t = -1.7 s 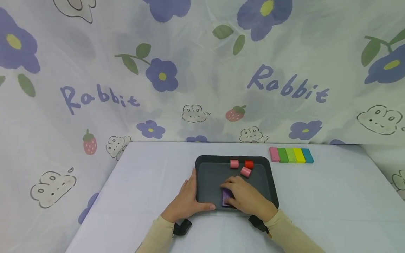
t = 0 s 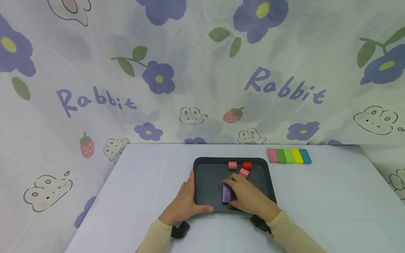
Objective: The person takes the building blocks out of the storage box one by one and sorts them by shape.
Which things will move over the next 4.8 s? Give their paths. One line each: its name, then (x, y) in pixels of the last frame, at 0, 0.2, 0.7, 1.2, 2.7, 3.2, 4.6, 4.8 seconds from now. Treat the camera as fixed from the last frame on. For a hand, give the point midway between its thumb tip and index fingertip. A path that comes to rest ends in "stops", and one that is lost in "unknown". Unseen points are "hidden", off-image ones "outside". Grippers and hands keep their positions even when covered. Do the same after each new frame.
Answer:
purple rectangular block: (227, 193) (226, 192) (229, 188) (236, 181) (265, 167) (275, 166) (296, 162) (300, 162)
right hand: (219, 195) (219, 194) (222, 190) (229, 182) (259, 167) (269, 166) (291, 163) (295, 163)

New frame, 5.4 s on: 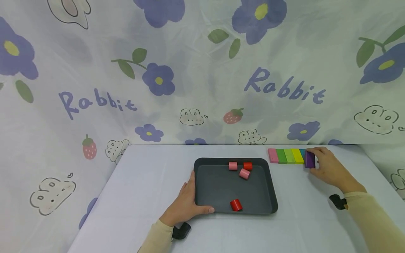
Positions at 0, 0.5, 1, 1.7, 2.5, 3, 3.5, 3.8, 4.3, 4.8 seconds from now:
purple rectangular block: (310, 160) (315, 157) (317, 155) (314, 155) stops
right hand: (304, 161) (309, 158) (311, 156) (309, 156) (308, 157) (307, 157) (306, 155) (301, 154) (296, 155) (285, 156)

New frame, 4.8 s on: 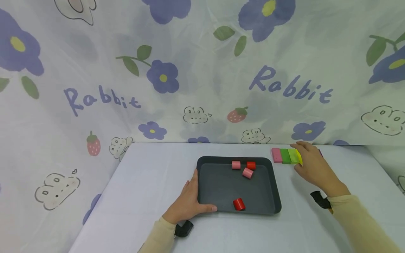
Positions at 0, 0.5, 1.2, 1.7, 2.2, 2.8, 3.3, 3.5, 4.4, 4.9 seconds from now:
right hand: (290, 156) (278, 157) (260, 160) (249, 164) (242, 171) (236, 179) (235, 179) (235, 179) (240, 183) (241, 182)

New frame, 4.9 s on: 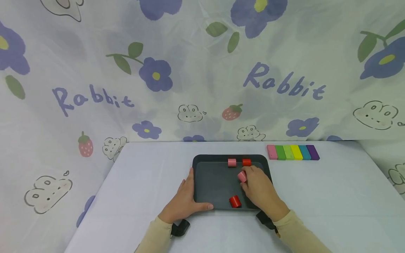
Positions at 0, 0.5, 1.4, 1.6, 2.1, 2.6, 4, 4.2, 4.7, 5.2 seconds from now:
pink cylinder block: (242, 176) (246, 173) (259, 165) (263, 163) (270, 160) (274, 159) (276, 164) stops
right hand: (236, 179) (239, 176) (253, 167) (257, 165) (264, 159) (267, 160) (269, 165) (269, 165) (268, 164) (266, 160)

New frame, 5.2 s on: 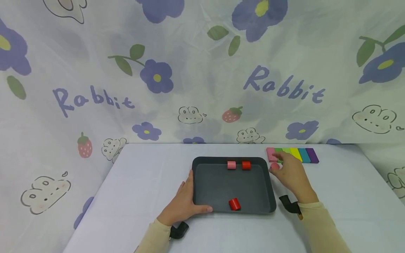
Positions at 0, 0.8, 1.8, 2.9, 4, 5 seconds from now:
right hand: (266, 162) (253, 164) (242, 159) (238, 169) (238, 170) (243, 164)

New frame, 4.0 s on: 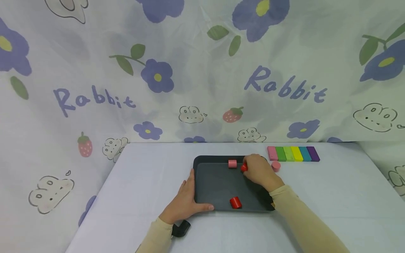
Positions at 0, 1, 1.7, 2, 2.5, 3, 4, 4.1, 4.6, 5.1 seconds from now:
red cylinder block: (244, 168) (252, 162) (261, 161) (265, 163) (272, 163) (280, 159) (285, 157) (285, 157) (285, 161) (285, 163)
right hand: (238, 170) (244, 164) (254, 163) (258, 164) (266, 163) (274, 159) (278, 158) (279, 158) (279, 162) (279, 166)

